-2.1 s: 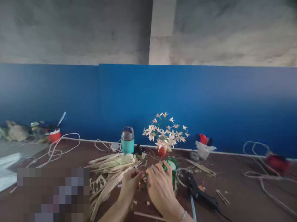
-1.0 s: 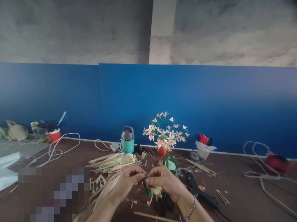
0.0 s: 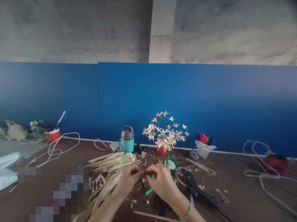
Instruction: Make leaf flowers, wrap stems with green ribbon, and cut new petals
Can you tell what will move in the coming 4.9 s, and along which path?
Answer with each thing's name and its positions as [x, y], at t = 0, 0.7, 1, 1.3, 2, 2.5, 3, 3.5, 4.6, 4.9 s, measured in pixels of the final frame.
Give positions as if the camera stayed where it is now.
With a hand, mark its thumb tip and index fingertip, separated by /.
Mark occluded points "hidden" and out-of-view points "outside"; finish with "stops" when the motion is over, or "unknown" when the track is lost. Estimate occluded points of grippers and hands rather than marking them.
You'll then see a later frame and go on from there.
leaf flower sprig with green stem: [148, 177] [150, 187] [154, 193] [155, 194] [147, 176] [152, 191] [147, 176] stops
green ribbon: [146, 189] [145, 181] [146, 189] [145, 191] [145, 188] [144, 190] [145, 188] [145, 186] [145, 188] [145, 181]
right hand: [150, 175]/[146, 177] [144, 174]/[145, 178] [146, 180]/[146, 183] [146, 181]/[147, 186] [149, 174]/[148, 181] [144, 179]/[146, 183] [147, 177]/[145, 175] [149, 174]/[146, 178] [148, 177]/[146, 176] [149, 172]/[148, 177]

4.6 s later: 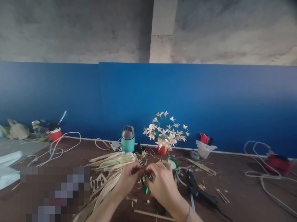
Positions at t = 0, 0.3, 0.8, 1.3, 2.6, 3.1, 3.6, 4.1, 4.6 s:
leaf flower sprig with green stem: [148, 175] [149, 174] [149, 174] [147, 174] [152, 189] [154, 192] [147, 176] [146, 174] [155, 190]
green ribbon: [146, 187] [146, 181] [146, 186] [146, 177] [144, 178] [150, 187] [145, 181] stops
right hand: [149, 176]/[147, 175] [150, 171]/[149, 177] [150, 171]/[148, 177] [151, 172]/[149, 177] [145, 176]/[146, 180] [147, 180]/[148, 184] [148, 175]/[148, 179] [151, 170]/[149, 178] [146, 179]/[147, 179]

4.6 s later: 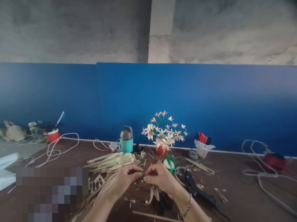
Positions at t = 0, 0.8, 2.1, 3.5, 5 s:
leaf flower sprig with green stem: [153, 191] [145, 174] [146, 175] [159, 196] [148, 174]
green ribbon: [143, 179] [144, 179] [145, 180] [157, 178] [148, 179]
right hand: [144, 180]/[145, 179] [147, 172]/[147, 179] [149, 173]/[148, 180] [148, 179]/[147, 187] [149, 173]/[147, 179]

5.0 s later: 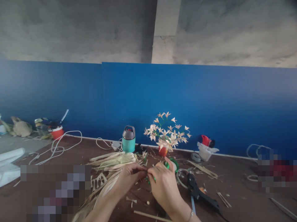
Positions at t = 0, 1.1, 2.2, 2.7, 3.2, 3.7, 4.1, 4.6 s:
leaf flower sprig with green stem: [150, 175] [156, 190] [148, 174] [147, 173] [149, 175] [162, 203] [155, 196] [154, 190]
left hand: [147, 173]/[147, 173] [148, 171]/[143, 178] [148, 172]/[146, 174] [146, 172]/[144, 173] [145, 171]/[144, 172] [149, 186]/[145, 186] [145, 179]/[141, 182] [143, 174]/[140, 177]
right hand: [151, 174]/[149, 180] [148, 182]/[147, 179] [151, 171]/[149, 177] [149, 170]/[149, 178] [149, 172]/[147, 177] [150, 189]/[147, 193] [152, 164]/[152, 172] unknown

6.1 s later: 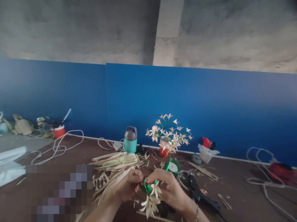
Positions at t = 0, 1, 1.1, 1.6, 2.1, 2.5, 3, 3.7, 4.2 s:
leaf flower sprig with green stem: [154, 193] [154, 198] [155, 197] [149, 179] [152, 179] [160, 187] [163, 190] [154, 178] [154, 179]
green ribbon: [148, 187] [149, 185] [152, 183] [149, 182] [149, 183] [150, 178] [150, 180] [151, 177] [148, 178]
left hand: [143, 177]/[140, 181] [145, 178]/[141, 179] [146, 177]/[141, 178] [147, 172]/[143, 177] [149, 173]/[145, 177] [151, 176]/[149, 177] [151, 178]/[149, 179] [148, 174]/[145, 175] [149, 174]/[147, 175]
right hand: [149, 187]/[148, 186] [152, 178]/[150, 179] [155, 172]/[151, 172] [153, 180]/[148, 180] [154, 178]/[149, 179] [153, 179]/[151, 178] [152, 183]/[152, 179] [156, 182]/[150, 173] [154, 177]/[150, 181]

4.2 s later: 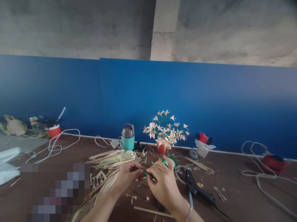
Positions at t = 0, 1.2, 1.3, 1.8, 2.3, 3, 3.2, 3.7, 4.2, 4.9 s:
leaf flower sprig with green stem: [150, 175] [151, 174] [151, 174] [151, 174] [149, 173] [155, 183] [158, 194] [161, 199] [153, 177] [152, 177]
green ribbon: [145, 175] [146, 174] [146, 174] [146, 175] [146, 175] [144, 176] [150, 171] [153, 174] [147, 176] [146, 176]
left hand: [146, 171]/[144, 172] [145, 172]/[143, 170] [145, 172]/[144, 170] [146, 171]/[144, 169] [146, 171]/[143, 168] [144, 176]/[141, 175] [147, 180]/[145, 180] [149, 182]/[147, 183] [147, 173]/[144, 176] [147, 172]/[144, 174]
right hand: [151, 173]/[147, 177] [151, 174]/[147, 175] [151, 173]/[147, 176] [150, 172]/[146, 175] [151, 170]/[146, 174] [149, 177]/[146, 179] [149, 184]/[147, 182] [151, 187]/[151, 192] [151, 179]/[148, 173] [152, 173]/[150, 178]

